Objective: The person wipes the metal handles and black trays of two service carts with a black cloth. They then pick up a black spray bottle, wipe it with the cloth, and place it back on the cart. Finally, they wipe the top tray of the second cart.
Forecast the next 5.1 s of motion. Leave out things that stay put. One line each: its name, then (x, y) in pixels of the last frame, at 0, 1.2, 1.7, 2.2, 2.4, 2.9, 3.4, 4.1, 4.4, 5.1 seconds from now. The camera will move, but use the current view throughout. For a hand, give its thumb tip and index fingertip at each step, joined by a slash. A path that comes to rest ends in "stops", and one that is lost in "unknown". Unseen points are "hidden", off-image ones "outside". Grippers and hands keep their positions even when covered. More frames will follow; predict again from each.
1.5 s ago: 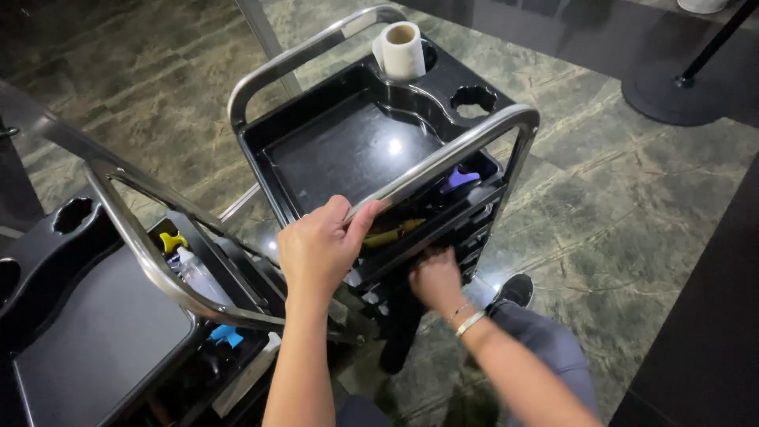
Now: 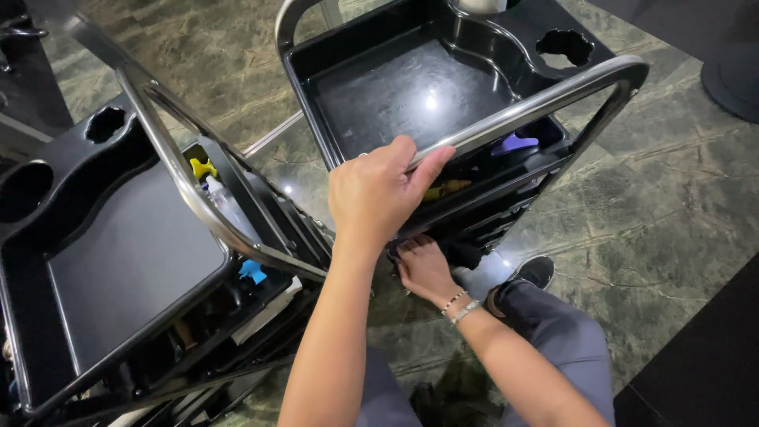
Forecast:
black service cart with paper roll: (439, 136) (449, 129) (453, 116) (457, 111) (452, 113) (438, 119) (432, 117) (419, 107) (419, 101) (427, 86)
black cloth: (457, 253) (470, 283) (490, 278) (491, 255) (485, 252) (399, 291) (448, 266) (456, 253) (438, 264) (444, 247)
left hand: (451, 155)/(401, 176) (444, 154)/(390, 180) (446, 154)/(394, 186) (438, 165)/(389, 193) (434, 160)/(386, 190) (430, 162)/(377, 191) (426, 149)/(374, 176) (434, 133)/(383, 161) (431, 123)/(383, 151) (427, 103)/(382, 133)
right hand: (397, 260)/(398, 256) (411, 291)/(407, 281) (513, 235)/(507, 225) (500, 230)/(500, 234) (492, 237)/(492, 235) (404, 282)/(400, 280) (408, 279)/(404, 272) (450, 256)/(445, 240) (401, 273)/(400, 256) (395, 260)/(402, 247)

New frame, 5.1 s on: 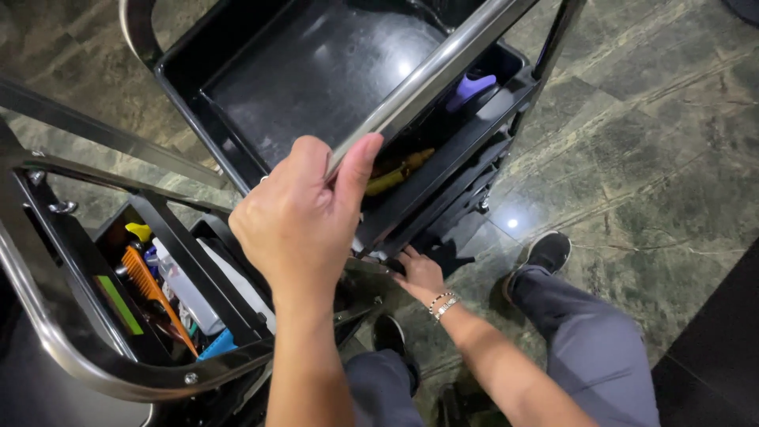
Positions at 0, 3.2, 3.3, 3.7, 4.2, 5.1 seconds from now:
black service cart with paper roll: (368, 119) hidden hidden (375, 71) (390, 106) (385, 197)
black cloth: (444, 251) (441, 235) (435, 245) (502, 189) (556, 197) (577, 158)
right hand: (391, 275)/(396, 258) (413, 250)/(421, 254) (433, 232)/(438, 234) (523, 182)/(523, 184) (406, 229)/(436, 196) outside/(641, 12)

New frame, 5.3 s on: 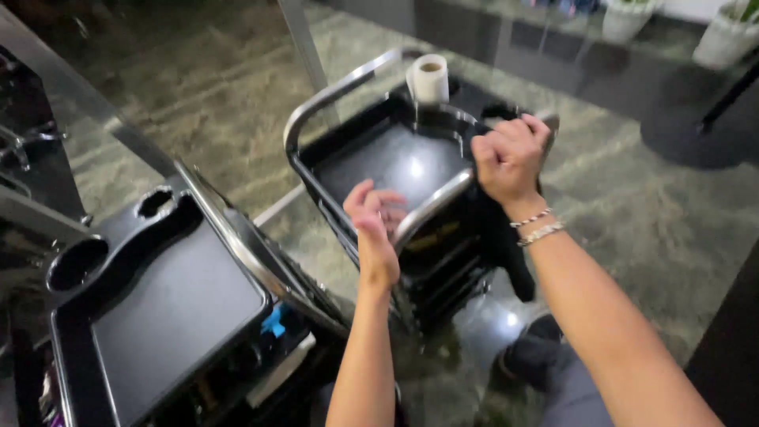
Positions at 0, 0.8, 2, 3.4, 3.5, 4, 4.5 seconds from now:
black cloth: (504, 231) (461, 244) (447, 247) (510, 174) (512, 170) (448, 243) (424, 252)
left hand: (356, 224)/(389, 202) (365, 179)/(401, 179) (342, 178)/(378, 159) (408, 176)/(402, 185) (408, 175)/(402, 183) stops
right hand: (473, 137)/(483, 160) (437, 166)/(444, 179) (414, 183)/(428, 192) (527, 83)/(528, 109) (520, 84)/(522, 109) (428, 160)/(438, 177) (393, 273)/(407, 265)

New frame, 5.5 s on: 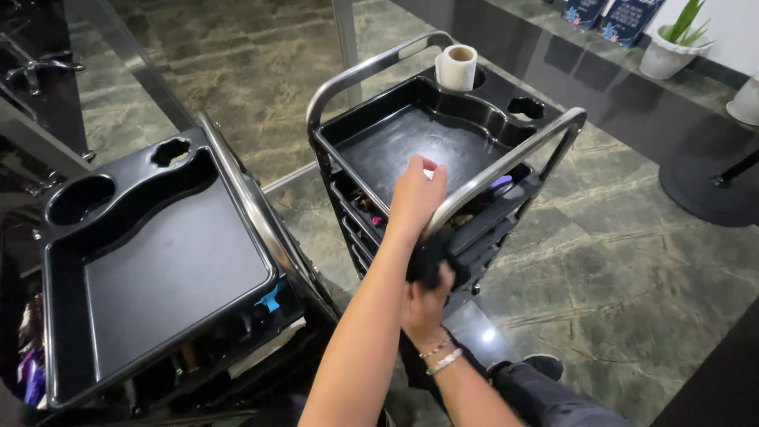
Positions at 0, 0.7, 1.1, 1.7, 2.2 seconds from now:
black cloth: (429, 267) (437, 271) (448, 239) (523, 209) (484, 238)
left hand: (440, 168)/(436, 174) (446, 171)/(442, 178) (446, 172)/(441, 175) (424, 158)/(430, 165) (430, 164)/(436, 179)
right hand: (409, 280)/(436, 264) (418, 288)/(424, 280) (422, 251)/(437, 239) (538, 109)/(544, 131) (465, 176)/(485, 170)

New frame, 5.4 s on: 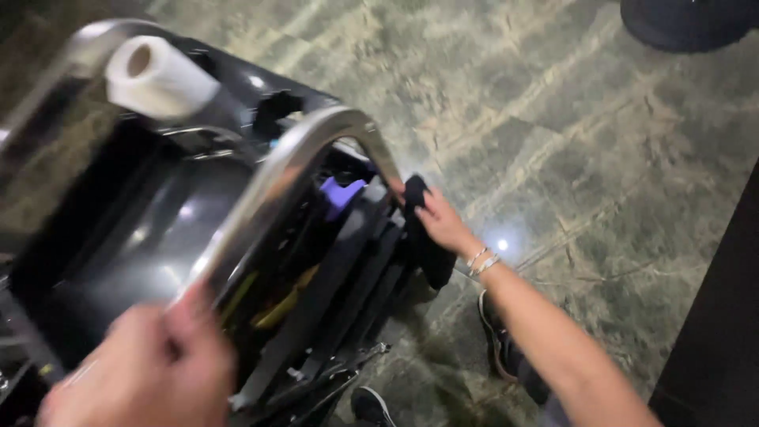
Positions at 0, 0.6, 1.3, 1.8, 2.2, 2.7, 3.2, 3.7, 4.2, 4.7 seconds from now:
black service cart with paper roll: (213, 243) (176, 299) (233, 267) (259, 278) (295, 287) (288, 254) (282, 259) (257, 253) (248, 241) (246, 243)
black cloth: (425, 235) (327, 296) outside (449, 275) (476, 203) (470, 232) (489, 319) (443, 328) (464, 283) (452, 303)
left hand: (180, 279)/(172, 342) (96, 270)/(227, 192) (316, 315)/(321, 327) outside outside (431, 365)/(418, 360) (445, 329)/(424, 306) (413, 310)/(401, 288) (413, 299)/(395, 276) (409, 300)/(392, 283)
right hand: (416, 210)/(407, 191) (223, 189)/(250, 172) (328, 319)/(308, 250) (310, 112)/(296, 32) (312, 45)/(309, 21) (351, 104)/(371, 85) (455, 225)/(475, 217) (456, 281)/(454, 256) (452, 248)/(451, 223) (455, 250)/(450, 243)

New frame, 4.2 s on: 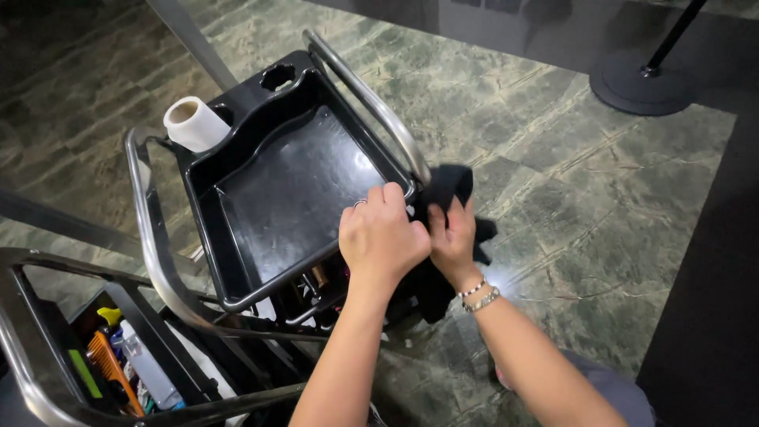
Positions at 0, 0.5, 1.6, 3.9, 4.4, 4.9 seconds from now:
black service cart with paper roll: (296, 196) (296, 195) (293, 206) (278, 193) (270, 223) (305, 241)
black cloth: (441, 231) (433, 244) (437, 256) (421, 300) (446, 265) (521, 290)
left hand: (407, 228)/(396, 210) (405, 226)/(395, 210) (403, 220)/(394, 207) (366, 224)/(344, 254) (219, 325)/(134, 335) (403, 336)/(338, 308)
right hand: (434, 206)/(434, 191) (436, 206)/(433, 204) (445, 237)/(441, 229) (426, 304)/(436, 289) (467, 265)/(462, 252) (567, 292)/(564, 279)

